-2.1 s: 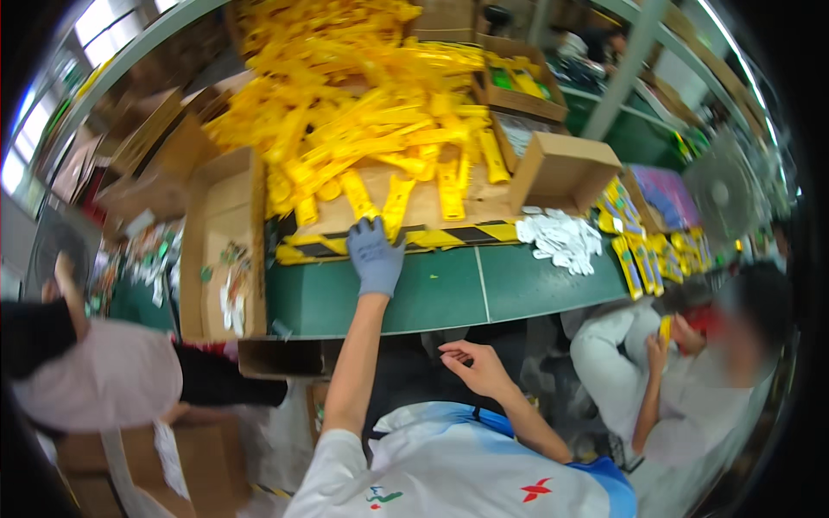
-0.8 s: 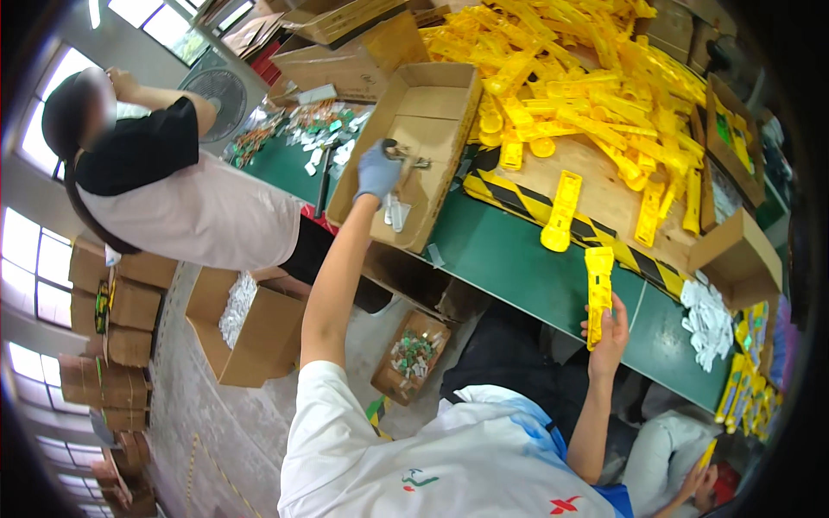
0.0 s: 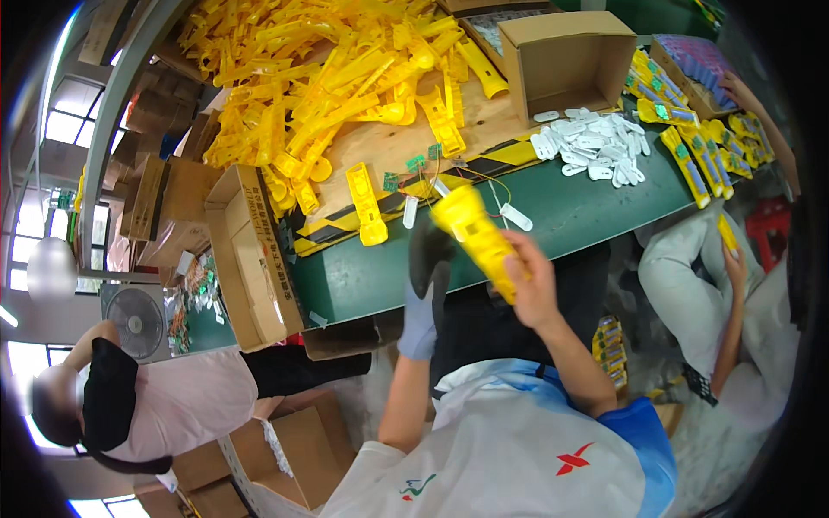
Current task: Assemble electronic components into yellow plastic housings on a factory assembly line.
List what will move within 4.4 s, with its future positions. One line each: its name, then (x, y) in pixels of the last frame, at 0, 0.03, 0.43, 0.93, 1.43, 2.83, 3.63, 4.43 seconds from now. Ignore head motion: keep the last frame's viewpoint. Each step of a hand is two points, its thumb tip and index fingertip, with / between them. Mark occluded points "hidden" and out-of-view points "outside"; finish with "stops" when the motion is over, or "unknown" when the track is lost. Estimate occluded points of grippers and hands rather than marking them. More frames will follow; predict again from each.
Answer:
yellow plastic housing: (482, 242) (457, 254) (428, 297) (420, 259) (423, 268) (418, 327) (398, 355) (410, 344)
green circuit board with wires: (457, 166) (457, 166) (460, 171) (479, 212) (461, 246) (445, 318) (439, 314) (447, 325)
left hand: (426, 253)/(409, 227) (430, 263)/(421, 236) (418, 290)/(433, 271) (436, 263)/(422, 244) (447, 257)/(430, 246) (432, 322)/(422, 299) (413, 340)/(397, 324) (436, 333)/(409, 314)
right hand: (511, 256)/(506, 235) (486, 267)/(483, 243) (464, 178)/(468, 161) (488, 219)/(468, 199) (484, 242)/(473, 211) (452, 253)/(438, 229) (456, 314)/(452, 305) (457, 336)/(458, 324)

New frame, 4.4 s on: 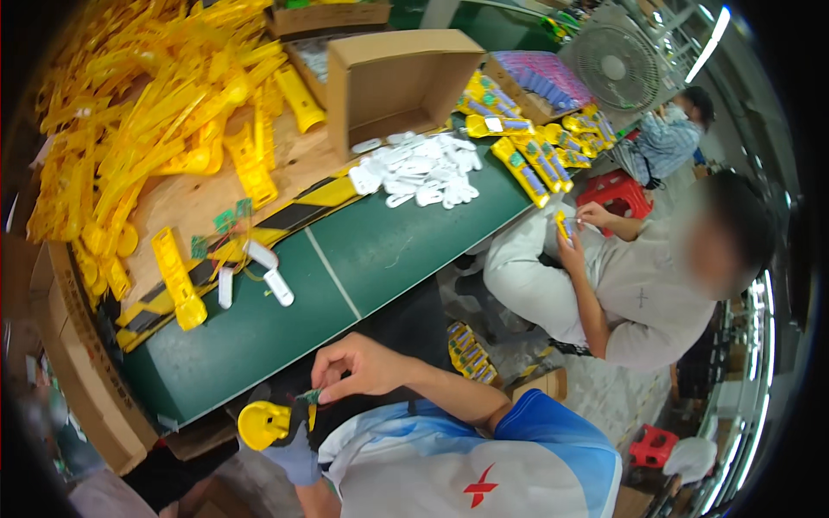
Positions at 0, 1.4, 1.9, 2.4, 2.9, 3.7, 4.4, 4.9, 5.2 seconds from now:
yellow plastic housing: (276, 421) (291, 381) (291, 388) (306, 374) (306, 376) (302, 360) (297, 349) (296, 345) (292, 344)
green circuit board with wires: (311, 396) (286, 372) (281, 375) (292, 368) (296, 367) (293, 353) (292, 351) (292, 342) (290, 344)
small white oval plastic cover: hidden hidden hidden hidden (437, 192) (327, 346) (313, 338) (308, 331) (308, 332)
left hand: (298, 401)/(261, 389) (265, 372)/(278, 349) (281, 378)/(280, 357) (302, 369)/(288, 353) (306, 363)/(299, 347) (300, 354)/(267, 330) (307, 358)/(283, 332) (308, 349)/(293, 333) (307, 346)/(291, 333)
right hand: (325, 402)/(320, 389) (304, 362)/(300, 355) (296, 363)/(301, 360) (306, 357)/(315, 362) (448, 198)/(450, 189) (323, 355)/(322, 351) (319, 354)/(304, 324) (316, 345)/(302, 324) (317, 347)/(304, 327)

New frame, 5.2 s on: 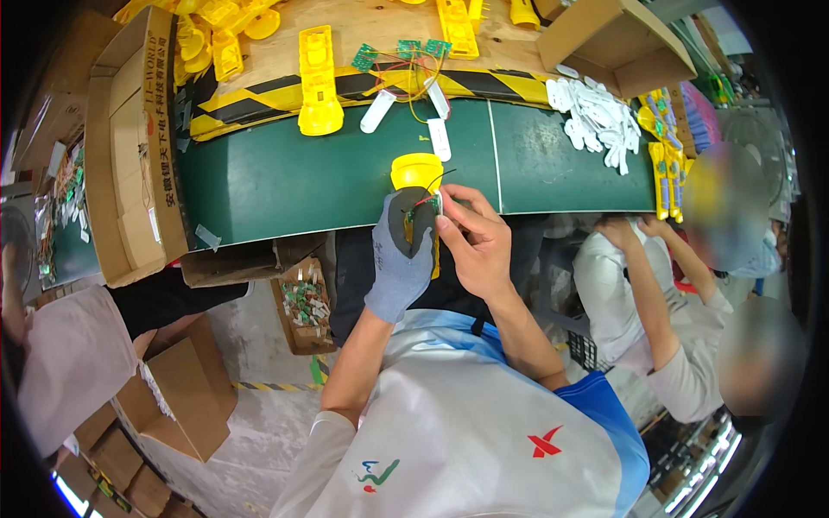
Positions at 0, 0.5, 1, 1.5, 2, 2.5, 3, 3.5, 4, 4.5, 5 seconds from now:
yellow plastic housing: (420, 207) (509, 217) (651, 170) (652, 177) stops
yellow plastic housing: (319, 80) (319, 80) (319, 80) (312, 75) (223, 240) (403, 330) (326, 219) (400, 180) (391, 182) (370, 201) (365, 229)
green circuit board with wires: (426, 205) (510, 212) (651, 164) stops
green circuit board with wires: (438, 49) (438, 49) (438, 49) (438, 49) (436, 54) (415, 35) (463, 79) (480, 188) (446, 162) (450, 190) (466, 216)
left hand: (431, 217)/(420, 196) (501, 255)/(482, 185) (386, 215)/(387, 180) (332, 123)/(279, 83) (192, 293)/(145, 264) (415, 325)/(414, 293) (372, 226)/(327, 189) (436, 203)/(400, 146) (422, 192)/(381, 140) (396, 201)/(365, 162) (389, 231)/(346, 189)
right hand: (440, 223)/(437, 196) (487, 268)/(537, 188) (642, 186)/(663, 178) (581, 169)/(593, 157) (450, 72)/(464, 61) (429, 39)/(436, 29) (496, 86)/(504, 77) (503, 215)/(481, 182) (510, 181)/(511, 139) (459, 205)/(452, 182) (474, 227)/(465, 209)

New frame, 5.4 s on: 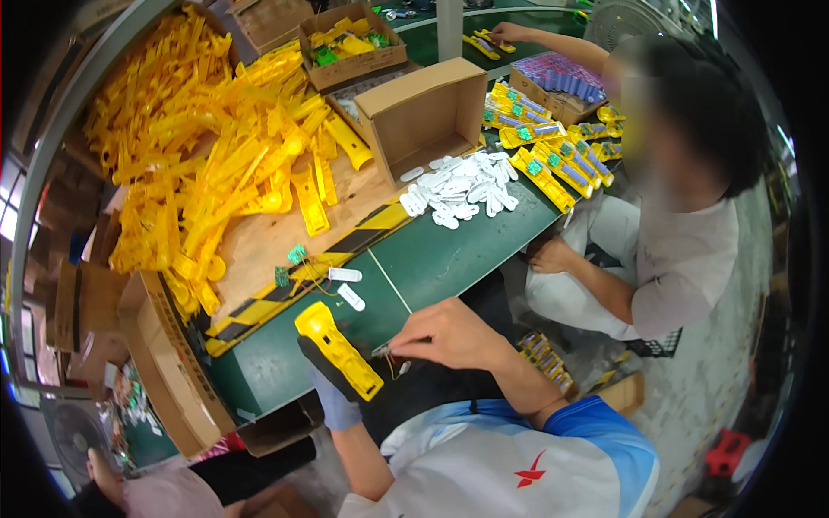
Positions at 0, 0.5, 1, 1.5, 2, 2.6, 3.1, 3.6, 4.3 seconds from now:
yellow plastic housing: (338, 351) (385, 345) (354, 352) (362, 351) (370, 353) (366, 359) (366, 353) (365, 348) (369, 355)
green circuit board with wires: (382, 350) (367, 356) (357, 343) (361, 337) (363, 342) (356, 348) (361, 343) stops
left hand: (312, 340)/(331, 327) (364, 348)/(368, 322) (330, 353)/(339, 329) (342, 351)/(349, 330) (352, 352)/(354, 338) (356, 347)/(358, 338) (351, 345)/(354, 335) (355, 348)/(348, 331) (354, 351)/(354, 333)
right hand: (401, 358)/(397, 351) (381, 353)/(377, 347) (370, 339)/(365, 332) (372, 331)/(368, 324) (368, 335)/(368, 330) (368, 344)/(381, 343) (375, 340)/(378, 339) (376, 343)/(380, 343) (373, 336)/(371, 324)

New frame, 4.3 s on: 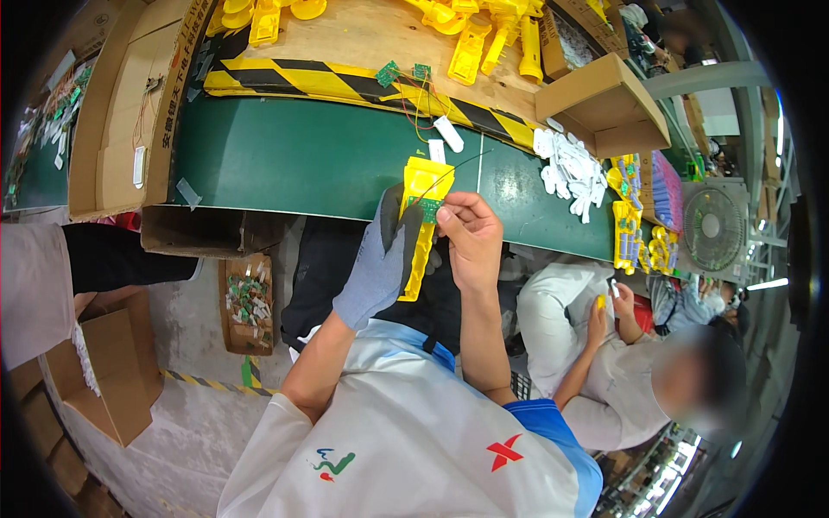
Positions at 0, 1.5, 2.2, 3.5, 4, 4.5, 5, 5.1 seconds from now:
yellow plastic housing: (421, 228) (448, 237) (431, 224) (455, 198) (458, 198) (433, 202) (460, 198) (461, 196)
green circuit board with wires: (427, 211) (454, 217) (437, 204) (464, 180) (465, 182) (437, 191) (468, 182) (468, 180)
small white oval plastic cover: hidden hidden hidden (487, 198) (483, 200) (467, 214) (484, 201) (485, 198)
left hand: (417, 212)/(417, 192) (461, 214)/(457, 211) (432, 212)/(429, 194) (466, 178)/(459, 172) (469, 181)/(464, 176) (448, 199)/(436, 172) (459, 181)/(461, 176) (463, 177)/(465, 176)
right hand: (439, 213)/(442, 199) (458, 231)/(470, 211) (450, 211)/(456, 174) (488, 202)/(479, 193) (483, 200)/(478, 217) (465, 211)/(464, 225) (482, 200)/(474, 216) (483, 199)/(478, 217)

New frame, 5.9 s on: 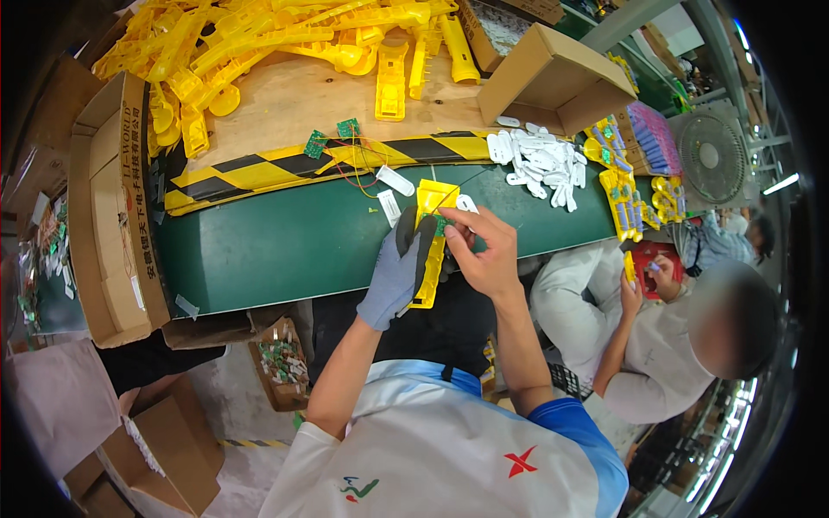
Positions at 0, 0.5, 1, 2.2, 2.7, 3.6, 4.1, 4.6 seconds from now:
green circuit board with wires: (440, 227) (437, 222) (436, 223) (435, 223) (424, 222) (434, 218) (432, 227) (433, 215)
small white oval plastic cover: (468, 207) (466, 202) (469, 208) (459, 226) (456, 230) (451, 232) (454, 241) (463, 226)
left hand: (431, 220)/(432, 215) (414, 220)/(427, 216) (422, 223)/(426, 210) (429, 221)/(432, 216) (413, 222)/(414, 211) (427, 222)/(424, 211) (425, 228)/(426, 221) (422, 227)/(414, 207)
right hand: (454, 228)/(447, 210) (441, 236)/(443, 211) (451, 232)/(449, 208) (448, 229)/(450, 238) (449, 238)/(452, 258) (454, 230)/(451, 241) (448, 240)/(447, 246) (462, 222)/(456, 221)

